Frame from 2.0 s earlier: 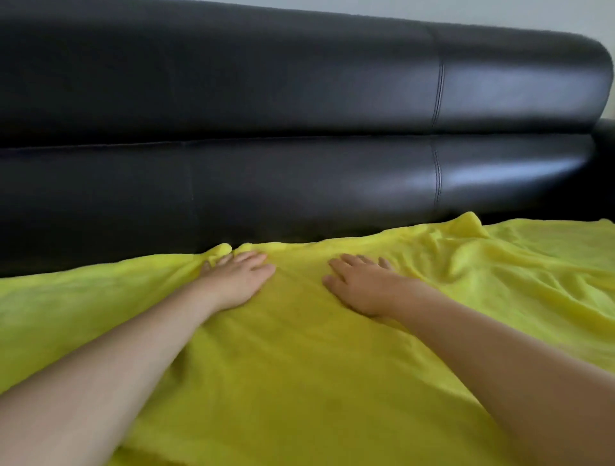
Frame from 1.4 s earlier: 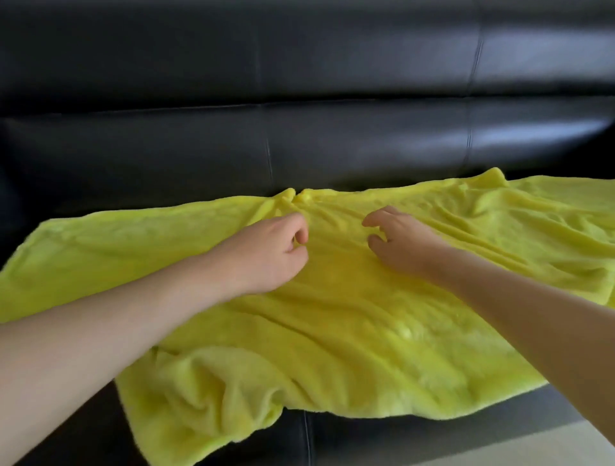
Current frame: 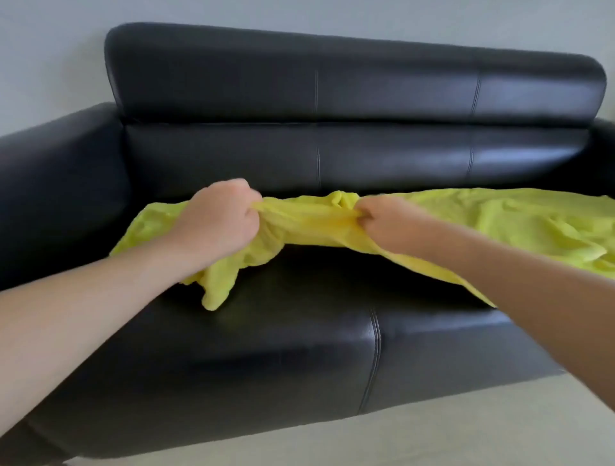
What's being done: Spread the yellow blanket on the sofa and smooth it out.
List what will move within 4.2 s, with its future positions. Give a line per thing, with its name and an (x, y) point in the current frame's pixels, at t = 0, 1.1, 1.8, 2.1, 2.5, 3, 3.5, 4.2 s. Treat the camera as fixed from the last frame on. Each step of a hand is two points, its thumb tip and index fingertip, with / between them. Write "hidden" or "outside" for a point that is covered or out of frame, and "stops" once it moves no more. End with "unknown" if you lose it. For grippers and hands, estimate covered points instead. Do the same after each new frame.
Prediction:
yellow blanket: (341, 226) (295, 346) (245, 280) (262, 275) (337, 282) (384, 271) (375, 263) (436, 270)
left hand: (244, 202)/(251, 218) (219, 245)/(221, 251) (191, 224)/(183, 217) (237, 217)/(232, 209) (301, 195)/(301, 195) (360, 209)/(344, 204) (351, 204)/(332, 200) (404, 203)/(378, 201)
right hand: (367, 219)/(360, 225) (269, 276)/(279, 243) (242, 227)/(248, 211) (257, 203)/(258, 197) (373, 226)/(380, 223) (456, 218)/(458, 216) (410, 203)/(405, 192) (513, 240)/(515, 236)

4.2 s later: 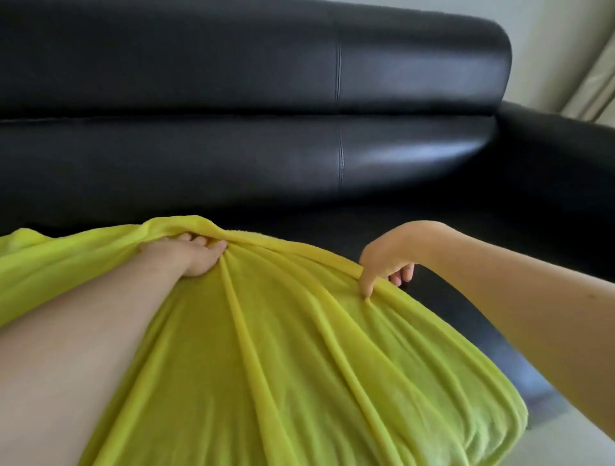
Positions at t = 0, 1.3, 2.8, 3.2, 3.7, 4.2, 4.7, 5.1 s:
yellow blanket: (259, 346) (382, 313) (439, 262) (454, 262) (452, 267) (450, 260) (446, 257) (446, 255)
left hand: (223, 239)/(202, 233) (387, 236)/(378, 237) (434, 208)/(406, 196) (450, 216)/(418, 203) (469, 204)/(455, 194) (477, 207)/(454, 199) (463, 203)/(446, 197) (457, 197)/(447, 192)
right hand: (362, 296)/(372, 283) (450, 190)/(447, 193) (490, 192)/(482, 188) (506, 201)/(495, 195) (501, 190)/(496, 184) (501, 193)/(491, 193) (481, 205)/(474, 198) (483, 201)/(473, 194)

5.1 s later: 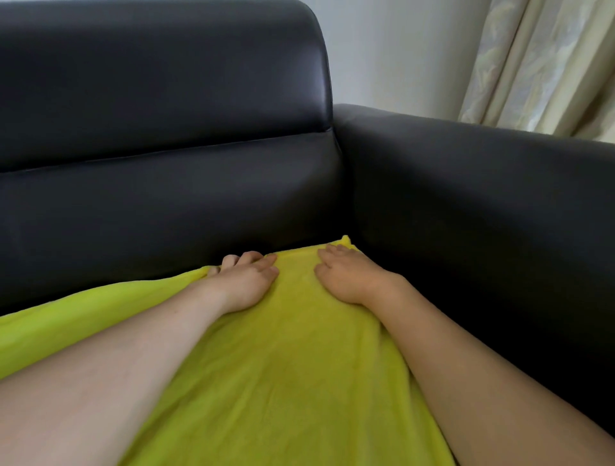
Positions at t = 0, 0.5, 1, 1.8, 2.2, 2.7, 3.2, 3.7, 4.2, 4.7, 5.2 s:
yellow blanket: (259, 365) (254, 374) (246, 423) outside outside outside outside outside outside (266, 417) (257, 395)
left hand: (275, 262)/(277, 251) (249, 278)/(212, 267) (242, 273)/(218, 261) (300, 331)/(304, 290) (411, 323)/(392, 322) (431, 316)/(414, 313) (477, 350)/(471, 370) (478, 356)/(443, 322) (315, 304)/(305, 275) (280, 278)/(269, 261) (285, 279)/(274, 261)
right hand: (319, 263)/(319, 249) (321, 263)/(326, 242) (365, 276)/(364, 265) outside outside/(588, 456) outside outside outside (397, 331)/(371, 307) (323, 298)/(336, 272) (316, 273)/(330, 252)

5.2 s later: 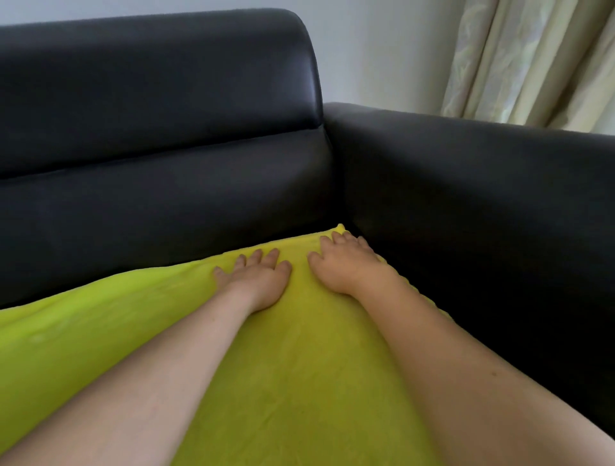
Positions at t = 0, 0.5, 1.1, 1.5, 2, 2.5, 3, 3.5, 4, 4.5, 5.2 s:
yellow blanket: (264, 360) (251, 345) (255, 342) (254, 344) (249, 345) (249, 354) (255, 375) (267, 426) (249, 463) outside (141, 442)
left hand: (285, 260)/(274, 246) (287, 256)/(277, 243) (291, 252)/(274, 237) (290, 254)/(278, 239) (293, 256)/(279, 240) (292, 259)/(275, 243) (298, 273)/(278, 251) (326, 304)/(302, 275) (323, 310)/(297, 279) (304, 380)/(277, 323) (122, 310)/(114, 281)
right hand: (312, 252)/(324, 236) (303, 250)/(316, 231) (309, 248)/(323, 226) (311, 244)/(323, 226) (317, 243)/(324, 225) (318, 243)/(325, 225) (327, 231)/(326, 217) (355, 295)/(357, 268) (365, 324)/(359, 288) (336, 316)/(339, 283) (186, 272)/(192, 248)

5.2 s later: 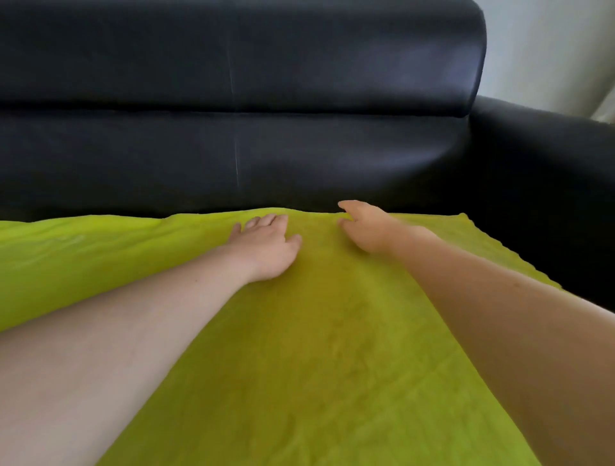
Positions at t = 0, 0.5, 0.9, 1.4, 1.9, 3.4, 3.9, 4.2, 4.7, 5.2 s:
yellow blanket: (288, 336) (291, 307) (284, 302) (279, 305) (280, 304) (288, 304) (292, 306) (288, 307) (246, 312) (209, 312)
left hand: (298, 233)/(283, 211) (276, 217)/(273, 206) (284, 232)/(268, 232) (268, 233)/(265, 239) (258, 218)/(265, 222) (307, 225)/(300, 216) (307, 223)/(298, 214) (292, 230)/(280, 216) (244, 226)/(229, 221) (171, 218)/(175, 209)
right hand: (340, 218)/(340, 200) (341, 219)/(344, 217) (341, 222)/(338, 220) (339, 222)/(333, 215) (339, 222)/(335, 218) (338, 222)/(335, 214) (338, 222)/(335, 213) (336, 220)/(336, 213) (284, 214)/(290, 206) (216, 216)/(220, 219)

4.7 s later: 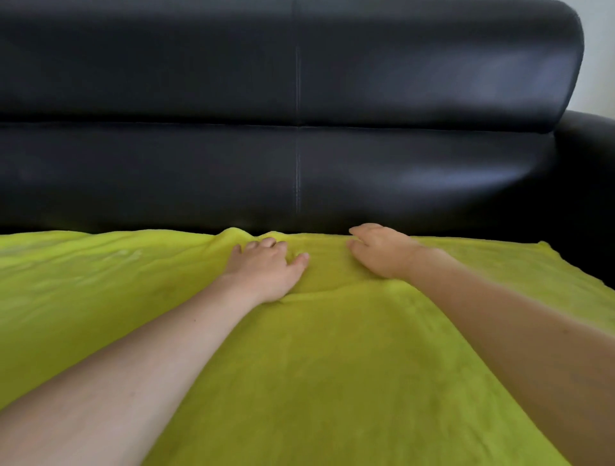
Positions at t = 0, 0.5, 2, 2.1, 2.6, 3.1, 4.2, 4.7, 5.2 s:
yellow blanket: (303, 346) (261, 341) (240, 334) (240, 334) (240, 338) (247, 336) (187, 342) (130, 344) (106, 340)
left hand: (306, 252)/(285, 243) (225, 237)/(227, 227) (189, 224)/(190, 235) (184, 230)/(182, 232) (187, 217)/(185, 239) (167, 225)/(171, 217) (116, 213)/(136, 215) (92, 248)/(89, 249) (66, 227)/(52, 247)
right hand: (347, 238)/(349, 228) (273, 237)/(275, 239) (270, 247)/(275, 242) (270, 247)/(275, 242) (270, 247)/(275, 241) (271, 247)/(276, 240) (250, 237)/(247, 217) (173, 244)/(184, 237) (172, 246)/(187, 240)

